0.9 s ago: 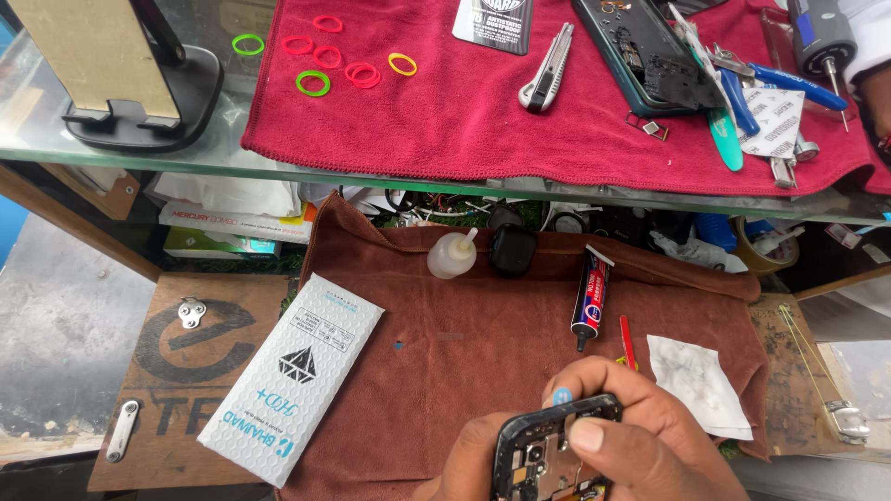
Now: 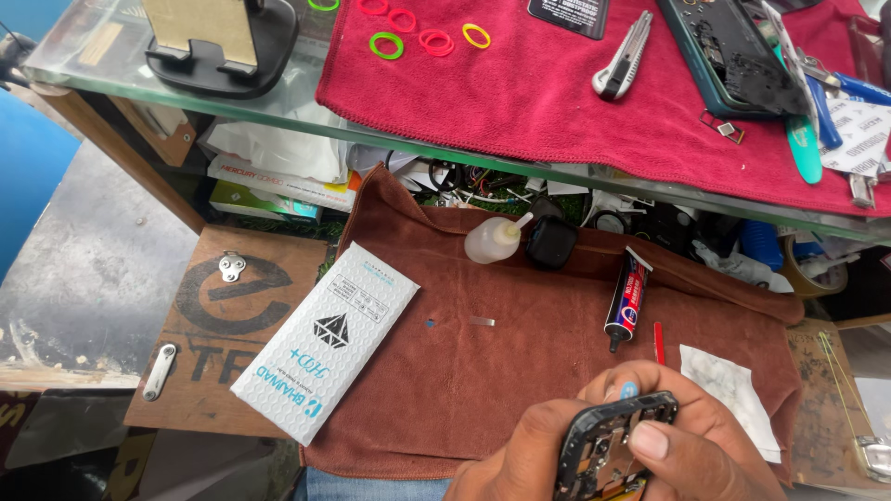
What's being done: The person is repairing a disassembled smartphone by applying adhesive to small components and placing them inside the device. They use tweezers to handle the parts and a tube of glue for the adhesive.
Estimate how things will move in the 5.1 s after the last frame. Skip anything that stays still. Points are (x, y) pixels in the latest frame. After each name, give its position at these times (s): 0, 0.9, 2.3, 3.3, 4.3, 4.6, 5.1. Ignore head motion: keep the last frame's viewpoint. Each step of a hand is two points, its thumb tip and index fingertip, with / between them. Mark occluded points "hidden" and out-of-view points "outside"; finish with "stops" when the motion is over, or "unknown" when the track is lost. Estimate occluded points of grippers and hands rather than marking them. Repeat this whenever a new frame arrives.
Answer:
opened smartphone with exposed battery: (610, 462) (569, 446) (536, 427) (478, 361) (437, 355) stops
red and black glue tube: (628, 298) (628, 298) (628, 298) (628, 298) (638, 304) (720, 335) (739, 332)
left hand: (599, 420)/(582, 424) (581, 475)/(558, 384) (536, 431)/(515, 364) (478, 364)/(464, 338) (441, 336)/(431, 320) stops
right hand: (639, 418)/(611, 399) (619, 398)/(570, 376) (574, 424)/(598, 381) (517, 377)/(508, 344) (636, 312)/(662, 288) (708, 357)/(750, 315) (734, 316)/(767, 280)

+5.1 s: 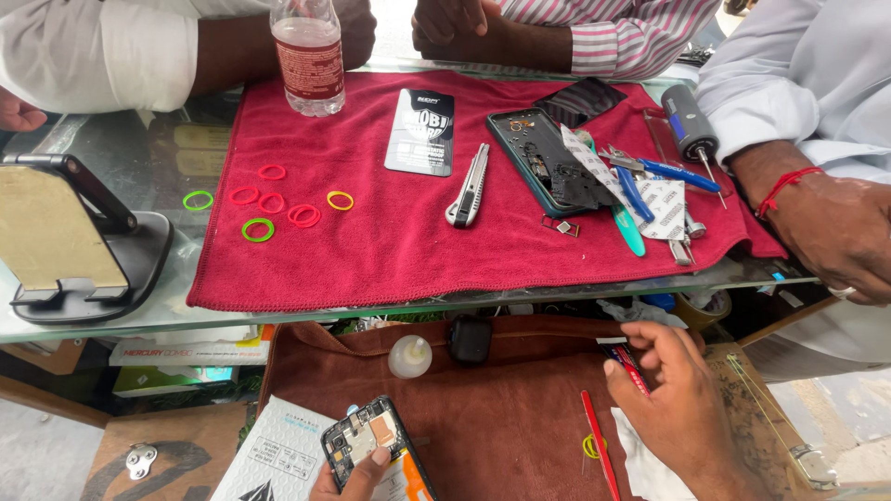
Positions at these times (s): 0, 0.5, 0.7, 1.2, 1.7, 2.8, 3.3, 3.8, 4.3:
opened smartphone with exposed battery: (380, 463) (384, 456) (384, 455) (383, 456) (367, 491) (132, 458) (200, 410) (226, 407) (232, 405)
red and black glue tube: (631, 373) (628, 395) stops
dark teal phone back cover: (548, 161) (548, 161) (537, 161) (547, 139) (605, 317) outside stops
white printed backing sheet: (593, 164) (624, 125) (647, 132) (670, 128) (590, 172) stops
left hand: (379, 454)/(375, 431) (392, 445)/(376, 423) (394, 445)/(380, 426) (391, 444)/(381, 424) (354, 444)/(347, 426) (55, 426)/(80, 370) (127, 400)/(139, 377) (170, 394)/(176, 364) (181, 384)/(184, 342)
right hand: (612, 367)/(626, 329) (533, 205)/(591, 136) (529, 206)/(583, 135) (542, 181)/(603, 119) (632, 419)/(690, 286) (417, 454)/(418, 437) (447, 439)/(438, 426) (461, 441)/(453, 395) (423, 490)/(402, 457)

